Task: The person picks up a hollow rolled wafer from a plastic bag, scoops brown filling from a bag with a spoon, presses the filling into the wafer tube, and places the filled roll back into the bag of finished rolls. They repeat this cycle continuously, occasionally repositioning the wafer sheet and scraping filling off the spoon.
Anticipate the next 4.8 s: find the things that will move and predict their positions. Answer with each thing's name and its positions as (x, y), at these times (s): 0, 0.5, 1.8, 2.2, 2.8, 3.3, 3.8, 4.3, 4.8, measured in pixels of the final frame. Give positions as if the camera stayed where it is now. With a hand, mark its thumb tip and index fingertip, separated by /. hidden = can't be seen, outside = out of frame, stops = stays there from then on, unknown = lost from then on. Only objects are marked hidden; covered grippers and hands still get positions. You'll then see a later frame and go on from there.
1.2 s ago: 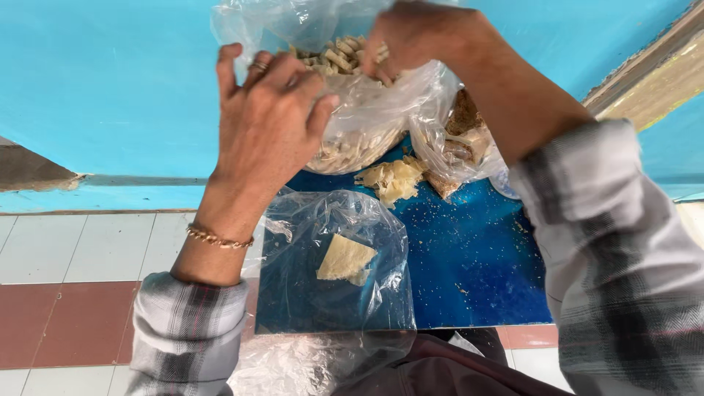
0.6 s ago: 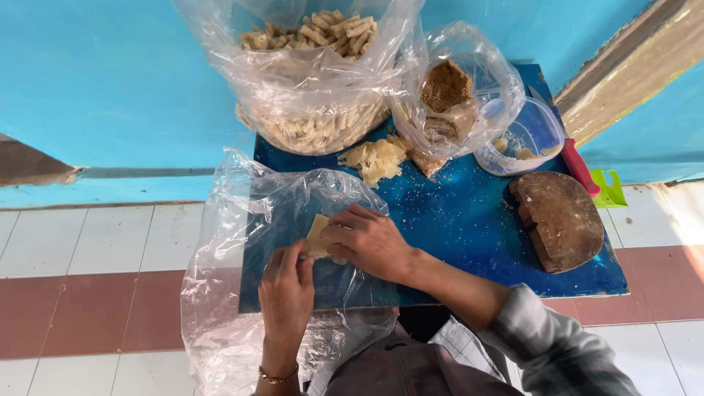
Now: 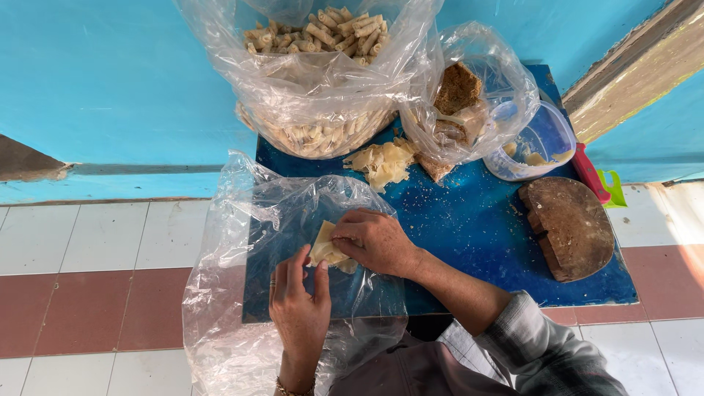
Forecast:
thin translucent wafer sheet: (327, 244) (323, 241) (448, 234) (431, 271) (439, 278) (439, 278) (443, 278) (441, 279) (458, 268)
left hand: (321, 264)/(310, 251) (316, 257)/(310, 245) (363, 274)/(369, 257) (410, 292)/(415, 278) (415, 299)/(416, 288) (413, 298)/(416, 287) (418, 299)/(424, 276) stops
right hand: (336, 245)/(335, 238) (333, 257)/(332, 244) (456, 256)/(450, 241) (467, 275)/(466, 261) (529, 193)/(521, 181) (532, 178)/(529, 170) (464, 280)/(435, 259) (459, 284)/(435, 260) (492, 209)/(481, 194)

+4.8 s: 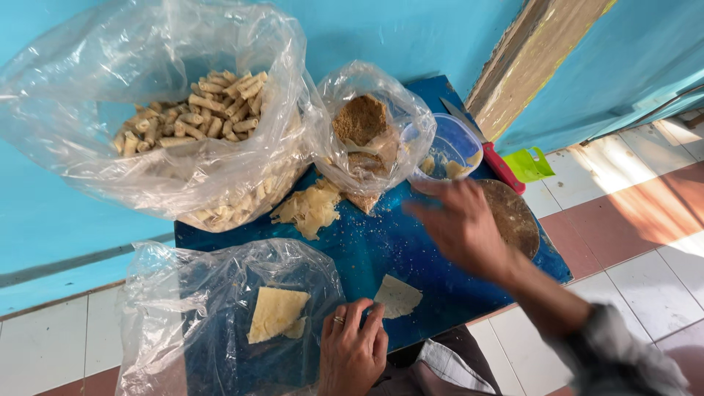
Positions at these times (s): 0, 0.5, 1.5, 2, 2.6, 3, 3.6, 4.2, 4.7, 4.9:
small pale plastic spoon: hidden hidden (363, 138) (396, 197) (387, 301) (392, 302) (375, 213) (358, 122) stops
left hand: (378, 325)/(379, 305) (380, 324)/(381, 310) (376, 327)/(378, 311) (367, 317)/(371, 300) (375, 307)/(369, 281) (377, 312)/(372, 291) (371, 313)/(360, 305) (373, 309)/(366, 310) (382, 313)/(378, 294) (389, 322)/(385, 302)
right hand: (422, 222)/(408, 211) (359, 138)/(359, 131) (376, 134)/(379, 137) (412, 195)/(411, 189) (417, 305)/(402, 282) (426, 306)/(409, 286) (372, 124)/(359, 109) (413, 301)/(417, 292) (403, 308)/(403, 292) (400, 323)/(396, 296)

